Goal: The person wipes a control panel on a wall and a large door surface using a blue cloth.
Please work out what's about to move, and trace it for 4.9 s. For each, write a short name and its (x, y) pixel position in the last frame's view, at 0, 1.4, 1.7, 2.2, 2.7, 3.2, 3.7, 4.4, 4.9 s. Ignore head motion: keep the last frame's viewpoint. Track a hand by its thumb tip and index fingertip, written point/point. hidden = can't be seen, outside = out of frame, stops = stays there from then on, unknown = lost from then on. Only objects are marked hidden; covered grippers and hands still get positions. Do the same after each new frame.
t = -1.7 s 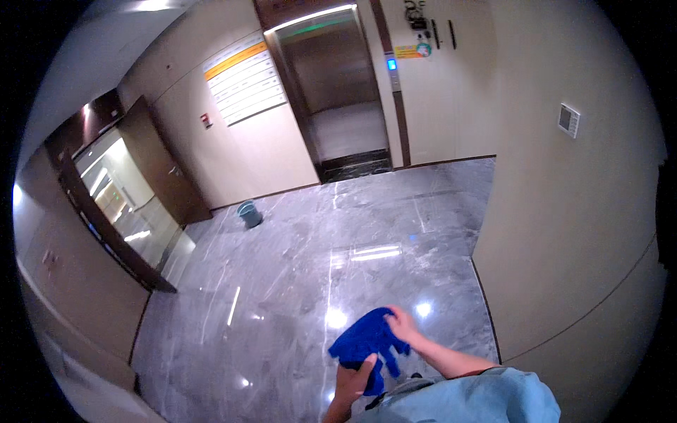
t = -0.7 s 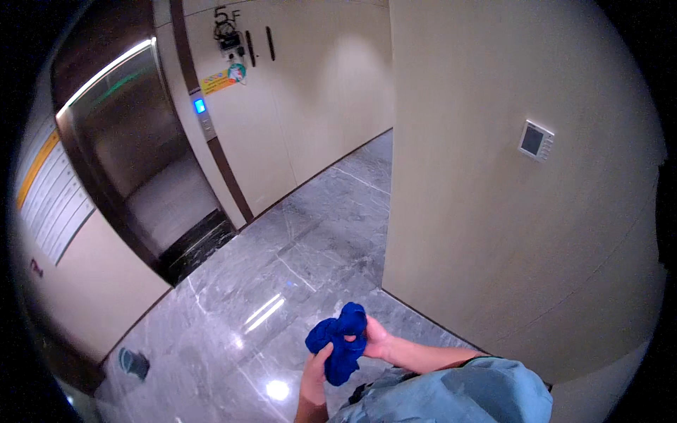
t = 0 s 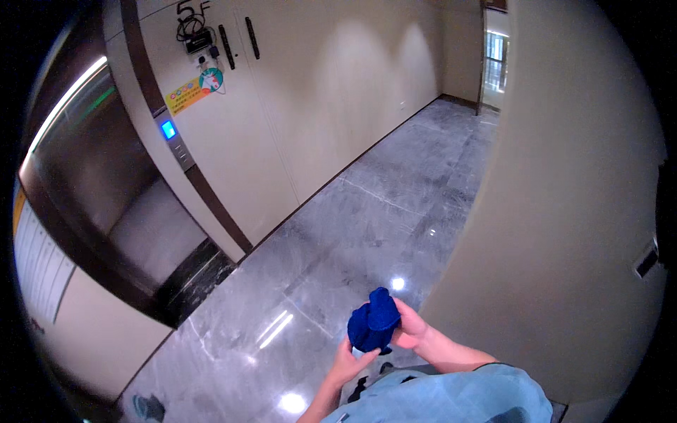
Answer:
blue cloth: (373, 321) (391, 134) (383, 119) (409, 101) (413, 85) (407, 85) (411, 96) (405, 107) (404, 107)
left hand: (375, 352)/(364, 325) (387, 128)/(387, 131) (375, 118)/(378, 120) (404, 98)/(405, 99) (413, 83)/(414, 84) (403, 84)/(404, 85) (409, 96)/(407, 98) (401, 115)/(400, 115) (400, 112)/(399, 112)
right hand: (389, 294)/(367, 302) (399, 131)/(398, 134) (391, 112)/(390, 116) (421, 96)/(417, 97) (416, 83)/(415, 84) (409, 83)/(408, 84) (410, 93)/(410, 95) (402, 108)/(402, 107) (405, 106)/(405, 105)

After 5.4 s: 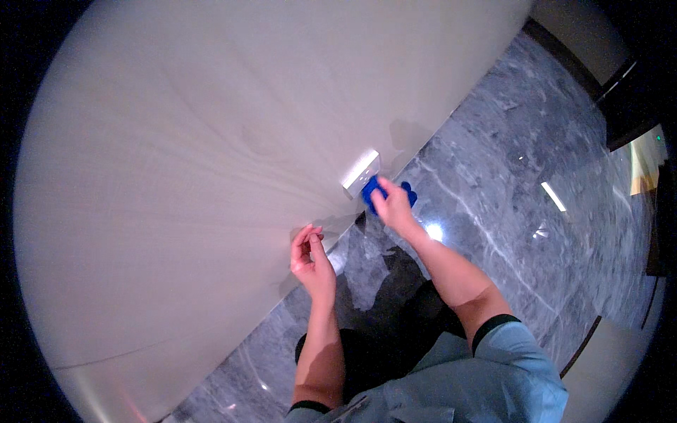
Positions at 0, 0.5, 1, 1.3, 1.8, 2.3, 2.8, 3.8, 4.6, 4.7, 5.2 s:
blue cloth: (381, 195) (345, 224) (386, 184) (368, 196) (353, 256) (308, 398) outside hidden hidden hidden hidden
left hand: (314, 235)/(311, 227) (315, 234)/(314, 224) (316, 236)/(317, 228) (317, 233)/(319, 226) (333, 264)/(338, 256) (318, 397)/(326, 366) outside unknown
right hand: (375, 191)/(375, 181) (349, 200)/(344, 195) (374, 176)/(384, 169) (367, 187)/(380, 180) (355, 240)/(364, 236) outside/(296, 403) unknown

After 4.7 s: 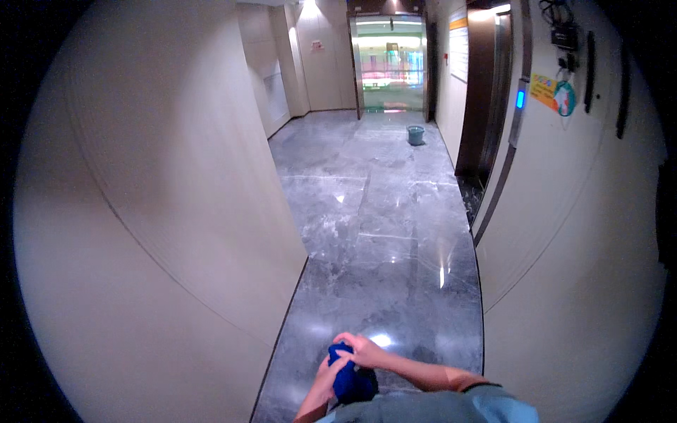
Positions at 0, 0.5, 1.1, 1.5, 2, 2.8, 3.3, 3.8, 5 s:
blue cloth: (349, 374) (378, 229) (334, 239) (361, 174) (401, 119) (395, 103) (404, 109) (409, 122) (402, 99)
gray-green bucket with red handle: (415, 135) (415, 135) (415, 135) (415, 135) (415, 135) (415, 135) (415, 135) (416, 147) (409, 100)
left hand: (346, 356)/(346, 350) (384, 229)/(376, 221) (343, 236)/(331, 241) (366, 170)/(358, 171) (402, 113)/(403, 116) (391, 102)/(394, 101) (401, 110)/(404, 109) (405, 123)/(409, 126) (400, 98)/(403, 99)
right hand: (340, 351)/(338, 342) (399, 232)/(398, 231) (399, 185)/(398, 187) (390, 145)/(387, 147) (406, 116)/(403, 122) (408, 106)/(405, 109) (423, 127)/(422, 129) (427, 141)/(428, 145) (409, 98)/(411, 101)

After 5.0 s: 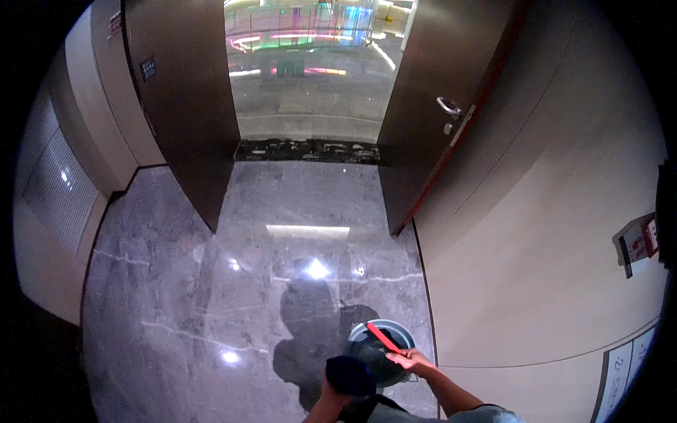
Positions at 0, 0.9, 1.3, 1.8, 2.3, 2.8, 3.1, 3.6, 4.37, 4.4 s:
blue cloth: (350, 376) (311, 175) (319, 147) (328, 134) (336, 129) (413, 94) (440, 104) (441, 117) (448, 118) (447, 115)
gray-green bucket with red handle: (381, 350) (313, 168) (326, 162) (346, 171) (354, 169) (364, 156) stops
dark brown door with silver lever handle: (439, 100) (439, 100) (439, 100) (439, 100) (439, 100) (439, 100) (439, 100) (439, 100) (451, 91) (452, 90)
left hand: (340, 368)/(355, 362) (296, 162)/(318, 160) (309, 137)/(321, 138) (324, 128)/(333, 131) (337, 124)/(343, 129) (401, 87)/(411, 97) (433, 101)/(439, 114) (443, 106)/(445, 113) (444, 113)/(440, 118) (444, 113)/(441, 117)
right hand: (386, 356)/(390, 362) (324, 169)/(324, 184) (327, 158)/(324, 168) (335, 166)/(336, 177) (337, 163)/(341, 175) (404, 94)/(419, 93) (427, 107)/(434, 102) (431, 124)/(437, 119) (441, 112)/(446, 120) (440, 112)/(447, 119)

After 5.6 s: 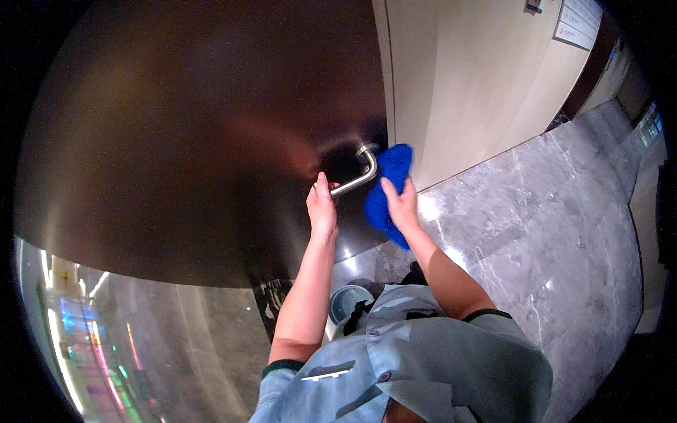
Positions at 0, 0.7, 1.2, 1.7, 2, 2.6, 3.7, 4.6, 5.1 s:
blue cloth: (387, 192) (360, 188) (392, 169) (404, 172) (384, 130) (382, 124) (373, 131) (393, 138) (335, 121)
dark brown door with silver lever handle: (249, 148) (247, 143) (248, 142) (245, 130) (239, 129) (224, 139) (250, 163) (240, 192) (238, 179)
left hand: (321, 173)/(335, 185) (319, 180)/(331, 187) (318, 180)/(330, 188) (361, 172)/(347, 157) (376, 160)/(360, 153) (371, 165)/(358, 169) (368, 165)/(362, 172) (365, 169)/(356, 176) (361, 166)/(350, 173)
right hand: (384, 181)/(389, 171) (370, 175)/(354, 177) (378, 169)/(379, 164) (402, 155)/(400, 154) (383, 135)/(386, 131) (379, 135)/(381, 118) (372, 134)/(365, 119) (342, 131)/(331, 139) (340, 130)/(330, 137)

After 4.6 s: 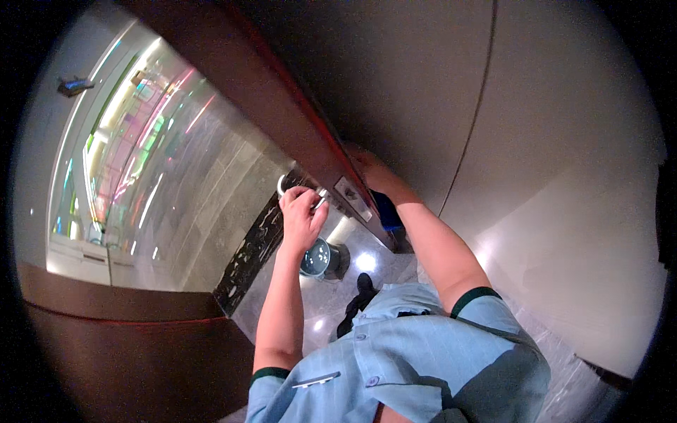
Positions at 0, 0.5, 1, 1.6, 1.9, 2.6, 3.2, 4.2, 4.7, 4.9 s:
blue cloth: (386, 211) (382, 142) (378, 226) (309, 205) (332, 196) (332, 191) (279, 201) (181, 412) (204, 417) outside
dark brown door with silver lever handle: (286, 122) (301, 108) (329, 107) (329, 107) (329, 107) (329, 107) (329, 107) hidden hidden hidden
left hand: (326, 207)/(318, 203) (332, 201)/(324, 195) (325, 225)/(305, 208) (315, 266)/(313, 254) (305, 283)/(307, 277) (297, 283)/(299, 280) (309, 263)/(315, 260) (195, 419)/outside outside outside
right hand: (341, 161)/(334, 157) (372, 154)/(368, 150) (373, 219)/(388, 206) (309, 196)/(320, 175) (308, 176)/(321, 153) (342, 189)/(325, 169) (278, 193)/(263, 185) (173, 413)/(169, 409) (206, 414)/(207, 421) outside

